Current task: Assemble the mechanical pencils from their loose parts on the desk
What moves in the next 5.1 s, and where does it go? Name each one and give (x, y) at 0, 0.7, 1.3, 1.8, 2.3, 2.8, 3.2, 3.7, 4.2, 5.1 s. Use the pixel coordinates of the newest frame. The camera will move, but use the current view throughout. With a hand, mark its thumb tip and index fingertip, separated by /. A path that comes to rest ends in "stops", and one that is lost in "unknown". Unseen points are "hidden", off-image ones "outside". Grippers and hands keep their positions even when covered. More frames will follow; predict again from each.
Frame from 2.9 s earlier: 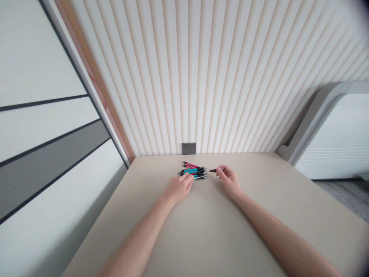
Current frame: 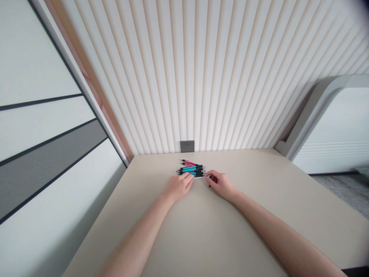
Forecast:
black pencil grip section: (212, 179) (214, 178) (209, 178) (210, 174) (209, 169) (211, 175) (211, 179) (213, 179) (212, 178) (210, 182)
small metal spring: hidden hidden hidden hidden hidden hidden hidden hidden (206, 176) (214, 170)
right hand: (207, 178)/(205, 178) (211, 176)/(206, 176) (205, 175)/(202, 176) (205, 172)/(206, 174) (204, 168)/(207, 171) (208, 177)/(205, 170) (206, 180)/(203, 174) (207, 177)/(203, 175) (207, 176)/(205, 178) (216, 171)/(215, 173)

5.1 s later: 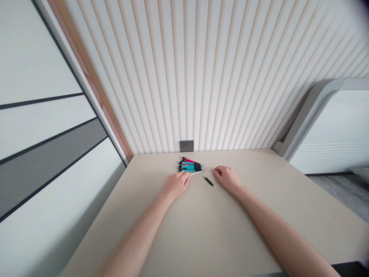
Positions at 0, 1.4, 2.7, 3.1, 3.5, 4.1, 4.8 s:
black pencil grip section: (209, 182) (209, 182) (209, 182) (209, 182) (209, 182) (207, 179) (199, 183)
thin white lead tube: (197, 173) (197, 173) (207, 168) stops
small metal spring: (213, 170) (221, 166) stops
left hand: (190, 177)/(189, 180) (190, 178)/(189, 180) (188, 175)/(189, 174) (189, 176)/(189, 176) (189, 176)/(189, 177) (195, 184)/(194, 183) (197, 185)/(194, 185)
right hand: (215, 171)/(215, 173) (206, 176)/(205, 175) (215, 173)/(216, 177) (214, 174)/(215, 178) (213, 174)/(215, 179) (205, 179)/(206, 179) (199, 185)/(199, 185)

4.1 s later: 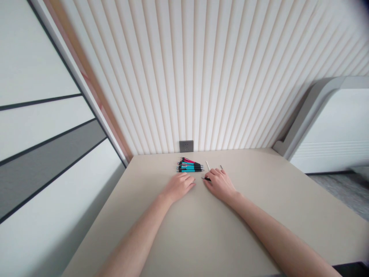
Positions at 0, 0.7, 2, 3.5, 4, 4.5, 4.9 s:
black pencil grip section: (208, 179) (200, 184) (200, 181) (199, 180) (200, 182) (197, 179) (197, 178)
right hand: (205, 179)/(207, 180) (199, 185)/(199, 185) (203, 178)/(201, 184) (203, 175)/(203, 187) (203, 177)/(205, 189) (202, 177)/(200, 178) (201, 177)/(199, 177)

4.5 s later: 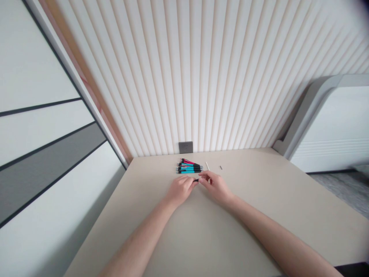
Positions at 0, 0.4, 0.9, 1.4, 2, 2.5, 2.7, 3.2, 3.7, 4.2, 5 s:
silver cone tip: (200, 179) (200, 177) (202, 172) (222, 165) (223, 164) (225, 163) (231, 164) stops
right hand: (201, 178)/(199, 179) (200, 178)/(198, 178) (206, 174)/(202, 173) (224, 166)/(222, 168) (216, 167)/(214, 169) (227, 163)/(226, 164) (234, 165)/(230, 165) (229, 164)/(226, 161) (217, 168)/(214, 167) stops

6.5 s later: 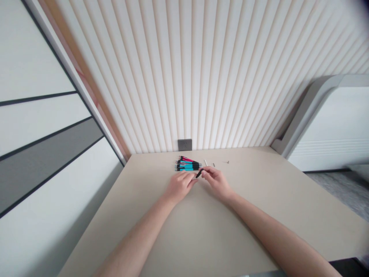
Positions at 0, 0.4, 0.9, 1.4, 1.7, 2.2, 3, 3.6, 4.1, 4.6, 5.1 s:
bunch of blue and pink mechanical pencils: (188, 164) (188, 164) (188, 164) (188, 164) (185, 164) (177, 167) (172, 168) stops
white pencil barrel: (194, 178) (188, 187) (188, 187) (188, 187) (188, 187) (188, 187) (188, 187) (188, 187) (192, 184) (192, 184) (192, 181)
black pencil grip section: (199, 174) (224, 164) (220, 165) stops
left hand: (197, 181)/(197, 178) (189, 174)/(190, 169) (188, 174)/(188, 169) (188, 174)/(188, 169) (187, 175)/(188, 175) (189, 188)/(186, 187) (193, 188)/(192, 188) (192, 187)/(192, 187) (193, 186)/(194, 186) (193, 186)/(194, 186) (194, 182)/(195, 182)
right hand: (203, 172)/(198, 171) (221, 163)/(221, 163) (221, 167)/(219, 167) (205, 168)/(204, 158) (193, 169)/(190, 163) (186, 171)/(181, 163) (204, 172)/(201, 170) (216, 169)/(214, 167) (215, 170)/(212, 165) (215, 171)/(212, 166) (214, 169)/(209, 165)

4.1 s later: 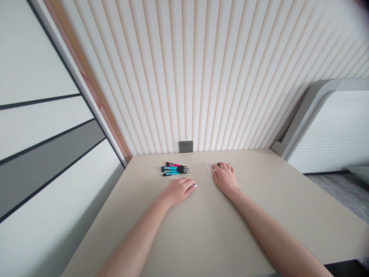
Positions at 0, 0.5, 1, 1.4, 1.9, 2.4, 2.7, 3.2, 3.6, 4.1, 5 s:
white pencil barrel: (194, 185) (194, 186) (194, 182) (191, 172) (196, 175) (195, 179) (196, 181) (196, 180) (196, 178) (196, 178) (217, 172)
left hand: (195, 188)/(195, 187) (195, 188)/(195, 187) (195, 183)/(196, 183) (188, 172)/(188, 171) (193, 177)/(193, 178) (195, 183)/(197, 179) (195, 185)/(196, 185) (195, 183)/(195, 186) (194, 182)/(196, 180) stops
right hand: (216, 171)/(213, 166) (216, 172)/(213, 168) (214, 171)/(210, 166) (200, 182)/(196, 175) (205, 176)/(202, 172) (202, 178)/(198, 178) (201, 180)/(198, 184) (202, 180)/(198, 181) (202, 178)/(199, 176) (201, 180)/(198, 176) (218, 164)/(216, 161)

